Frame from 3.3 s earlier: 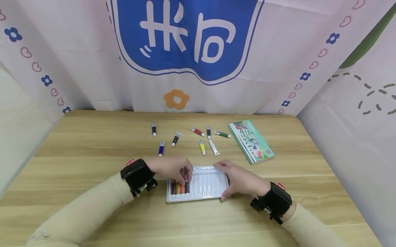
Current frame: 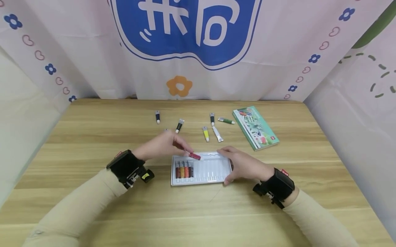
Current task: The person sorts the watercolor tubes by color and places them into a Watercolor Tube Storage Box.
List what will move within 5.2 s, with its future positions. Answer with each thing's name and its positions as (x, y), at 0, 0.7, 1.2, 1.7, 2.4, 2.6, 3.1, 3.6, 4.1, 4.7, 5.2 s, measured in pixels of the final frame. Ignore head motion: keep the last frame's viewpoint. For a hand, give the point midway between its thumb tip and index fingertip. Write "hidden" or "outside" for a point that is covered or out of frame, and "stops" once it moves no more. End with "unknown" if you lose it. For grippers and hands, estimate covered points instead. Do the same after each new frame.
crimson paint tube: (194, 156) (191, 168) (195, 170) stops
left hand: (185, 154) (188, 160) (192, 161) (195, 165) (193, 173) (194, 173) (194, 173) (187, 169) (164, 142) (154, 117) (154, 118)

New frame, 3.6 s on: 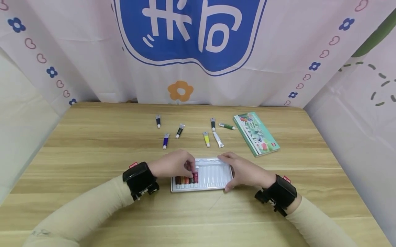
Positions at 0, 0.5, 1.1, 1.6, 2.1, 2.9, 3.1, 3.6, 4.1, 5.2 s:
navy blue paint tube: (158, 121) (158, 121) (158, 122) (158, 122) (154, 127) (161, 139) (176, 146) (200, 164) (201, 174) (201, 178)
left hand: (188, 174) (165, 146) (154, 121) (155, 122) (151, 125) (160, 133) (173, 139) (197, 155) (199, 164) (198, 171)

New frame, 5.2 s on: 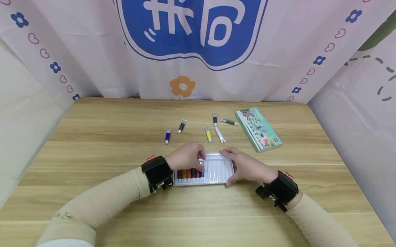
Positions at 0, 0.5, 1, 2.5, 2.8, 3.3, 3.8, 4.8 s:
left hand: (200, 166) (201, 170) (201, 171) (180, 152) (168, 142) (169, 128) (177, 126) (183, 122)

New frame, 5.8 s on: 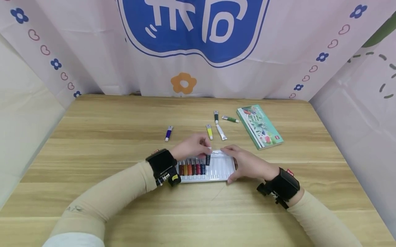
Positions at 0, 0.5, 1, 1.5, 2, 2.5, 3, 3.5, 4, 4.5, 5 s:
black paint tube: (208, 159) (208, 165) (207, 168) stops
left hand: (205, 151) (205, 155) (204, 160) (205, 165) (204, 169) (204, 169) (192, 165) (177, 166) (179, 165) (179, 165) (178, 168)

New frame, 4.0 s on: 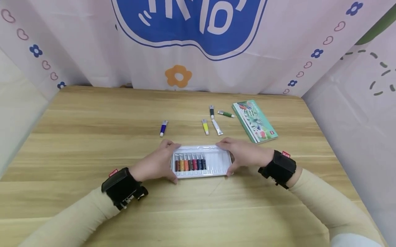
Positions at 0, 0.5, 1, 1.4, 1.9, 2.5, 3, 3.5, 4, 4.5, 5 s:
dark green paint tube: (212, 112) (212, 112) (212, 110) (209, 111) (213, 112) (215, 133) (210, 161) (210, 164) stops
right hand: (215, 158) (213, 132) (204, 114) (203, 112) (205, 111) (207, 129) (202, 153) (202, 158) (202, 162) stops

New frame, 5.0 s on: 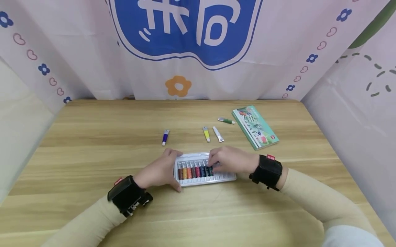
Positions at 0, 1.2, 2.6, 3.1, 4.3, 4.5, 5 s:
light green paint tube: hidden (224, 120) (220, 158) (216, 169) stops
right hand: (205, 169) (218, 118) (212, 152) (209, 163) (209, 169) stops

